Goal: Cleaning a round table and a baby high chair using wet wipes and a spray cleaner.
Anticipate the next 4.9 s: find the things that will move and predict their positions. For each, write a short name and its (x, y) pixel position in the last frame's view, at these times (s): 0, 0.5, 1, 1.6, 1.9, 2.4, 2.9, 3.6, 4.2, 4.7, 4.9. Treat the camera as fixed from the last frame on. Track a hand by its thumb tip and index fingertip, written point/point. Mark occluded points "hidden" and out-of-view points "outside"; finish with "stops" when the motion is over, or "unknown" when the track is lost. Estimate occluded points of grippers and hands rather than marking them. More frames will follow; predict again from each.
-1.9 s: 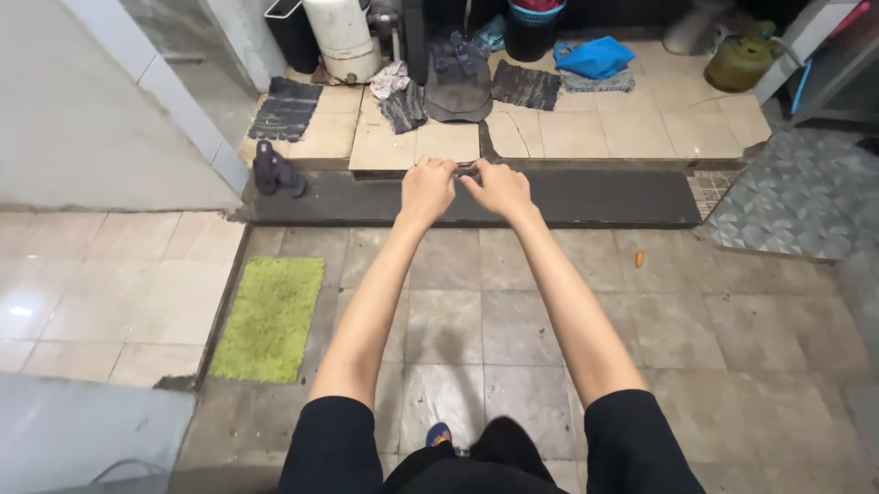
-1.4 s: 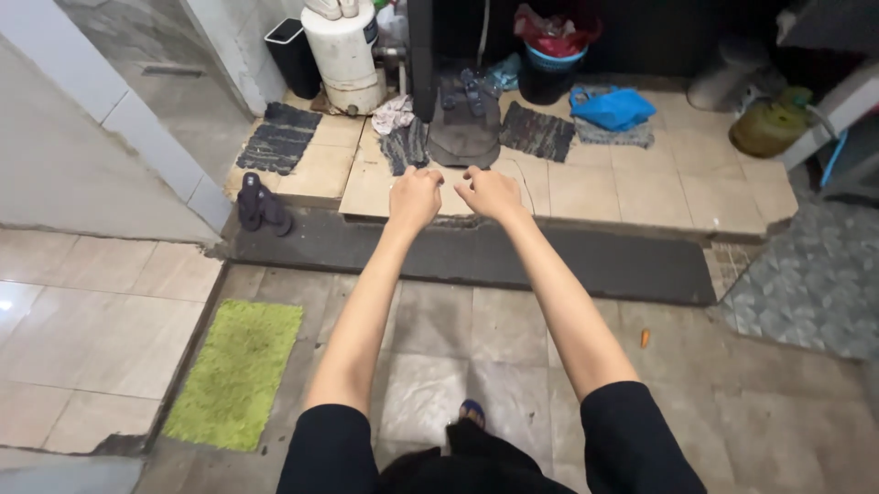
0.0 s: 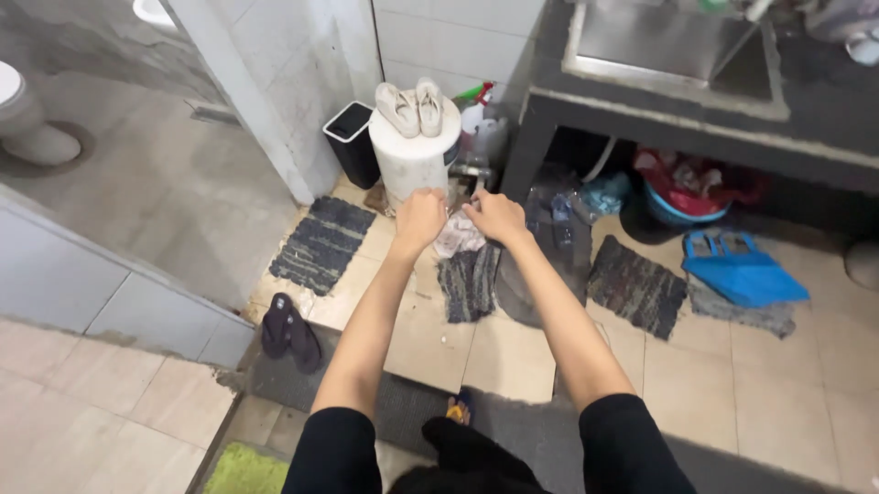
white spray bottle with red nozzle and base: (474, 117) (474, 117) (474, 117) (474, 117) (474, 117) (474, 117) (476, 121) (498, 5) (587, 24) (672, 216) (675, 330)
crumpled white wet wipe: (448, 200) (447, 116) (449, 40) (463, 24) (470, 38) (485, 81) (480, 86) (521, 69) (588, 41) (696, 247) (704, 369)
left hand: (442, 200)/(440, 201) (441, 113)/(441, 115) (446, 39)/(447, 41) (463, 22)/(462, 24) (470, 35)/(471, 38) (483, 80)/(483, 82) (479, 84)/(480, 86) outside (620, 15)/(627, 30) (764, 232)/(731, 257) (785, 386)/(741, 399)
right hand: (464, 211)/(475, 205) (461, 125)/(469, 124) (457, 57)/(466, 62) (482, 49)/(490, 57) (491, 65)/(499, 72) (489, 112)/(502, 117) (480, 111)/(494, 110) outside outside/(644, 13) (761, 215)/(766, 226) (764, 352)/(790, 367)

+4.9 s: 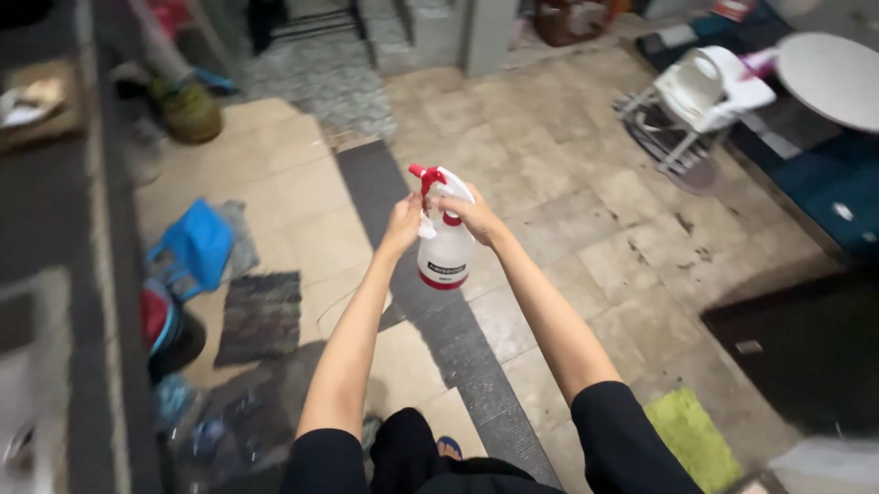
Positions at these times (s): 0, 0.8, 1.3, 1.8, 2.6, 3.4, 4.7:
white spray bottle with red nozzle and base: (444, 247) (606, 178) (697, 183) (754, 143) (861, 112) outside (841, 75)
crumpled white wet wipe: (426, 228) (611, 145) (687, 124) (765, 90) (853, 59) outside (823, 43)
left hand: (418, 190)/(431, 206) (626, 122)/(620, 126) (692, 124)/(691, 120) (762, 89)/(771, 86) (852, 57)/(856, 56) outside (824, 43)/(822, 42)
right hand: (437, 202)/(432, 190) (626, 130)/(641, 119) (733, 131)/(742, 126) (795, 101)/(803, 97) outside outside (850, 52)/(846, 53)

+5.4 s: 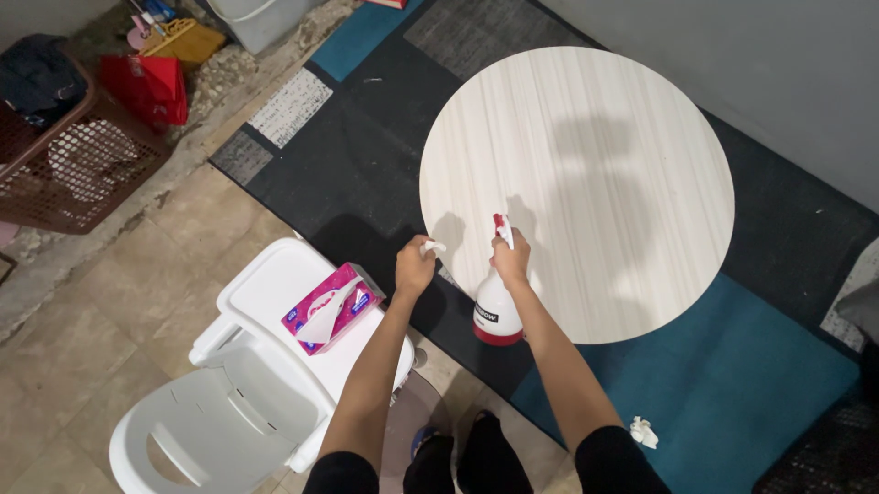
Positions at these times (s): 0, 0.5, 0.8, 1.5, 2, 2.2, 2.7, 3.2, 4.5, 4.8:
white spray bottle with red nozzle and base: (500, 302) (558, 305) (629, 317) (592, 229) (576, 260) (608, 291) (705, 369) outside outside outside
crumpled white wet wipe: (433, 247) (466, 250) (529, 237) (508, 191) (500, 185) (526, 197) (637, 282) (842, 448) outside outside
left hand: (431, 249)/(430, 239) (464, 252)/(464, 243) (530, 240)/(532, 231) (506, 191)/(508, 183) (499, 186)/(501, 179) (523, 198)/(526, 189) (640, 286)/(645, 273) (842, 445)/(857, 438) outside outside
right hand: (496, 239)/(496, 237) (593, 246)/(592, 242) (686, 260)/(685, 257) (620, 168)/(618, 164) (618, 193)/(616, 195) (657, 227)/(665, 225) (751, 339)/(786, 329) outside outside outside

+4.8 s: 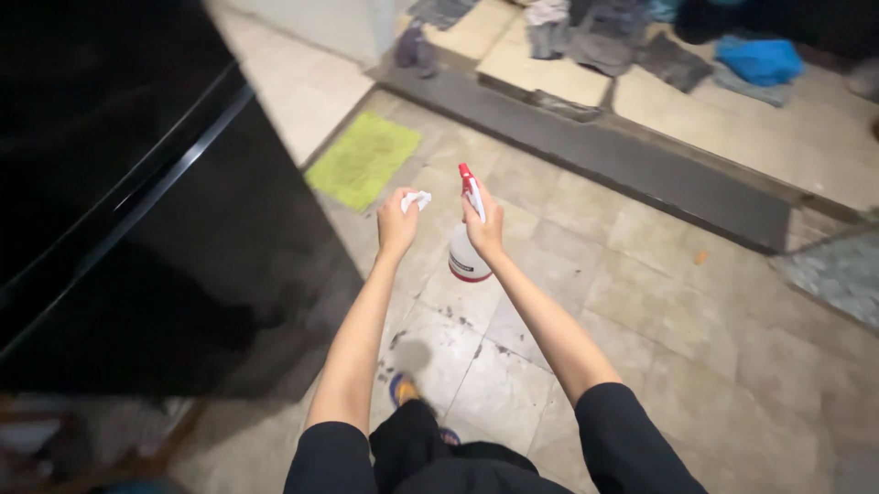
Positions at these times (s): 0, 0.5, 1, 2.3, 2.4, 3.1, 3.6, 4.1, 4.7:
white spray bottle with red nozzle and base: (470, 247) (568, 144) (663, 87) outside outside outside outside outside outside
crumpled white wet wipe: (415, 200) (544, 85) (643, 44) outside outside outside outside outside outside
left hand: (414, 201)/(415, 193) (541, 84)/(547, 80) (641, 42)/(646, 36) outside outside outside outside outside outside
right hand: (462, 197)/(466, 174) (590, 104)/(604, 91) (693, 48)/(704, 40) outside outside outside outside outside outside

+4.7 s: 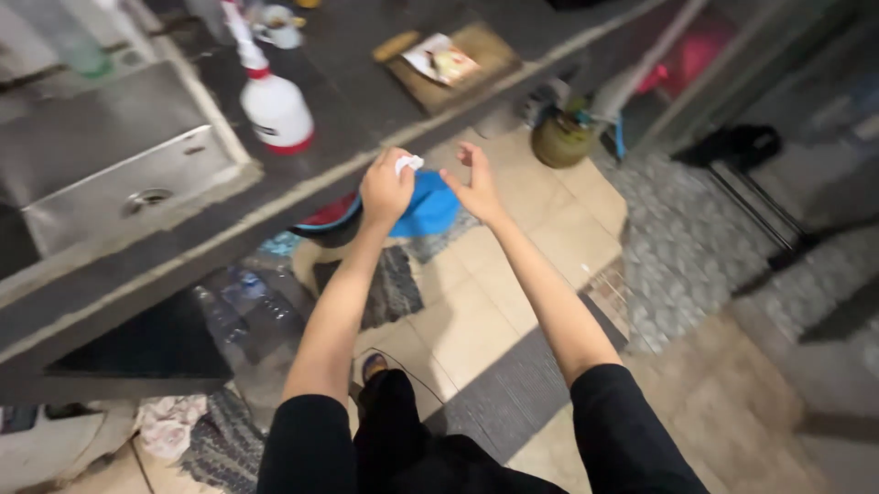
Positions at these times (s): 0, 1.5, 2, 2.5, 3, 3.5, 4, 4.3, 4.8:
crumpled white wet wipe: (408, 163) outside outside outside outside outside hidden hidden outside
left hand: (407, 165)/(407, 155) outside outside outside outside outside unknown
right hand: (442, 172)/(461, 141) outside outside outside outside outside unknown

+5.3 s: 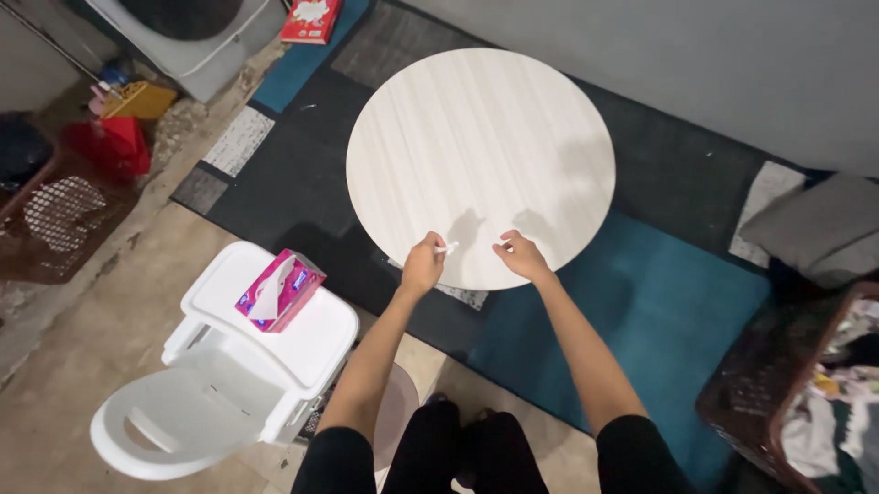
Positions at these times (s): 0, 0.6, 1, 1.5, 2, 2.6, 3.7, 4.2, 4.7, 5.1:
crumpled white wet wipe: (445, 248) (438, 252) (470, 252) hidden hidden (510, 287) (547, 213) (543, 200) (549, 188) (561, 194)
left hand: (442, 252)/(440, 244) (438, 264)/(443, 255) (489, 275)/(473, 248) (499, 282)/(481, 253) (506, 277)/(491, 248) (525, 328)/(524, 291) (567, 243)/(563, 214) (565, 225)/(555, 198) (569, 211)/(558, 186) (572, 230)/(566, 203)
right hand: (493, 246)/(502, 237) (491, 239)/(495, 236) (490, 236)/(494, 234) (489, 231)/(493, 228) (496, 229)/(498, 225) (533, 228)/(537, 222) (594, 186)/(598, 184) (582, 191)/(586, 188) (590, 193)/(591, 186) (609, 190)/(611, 182)

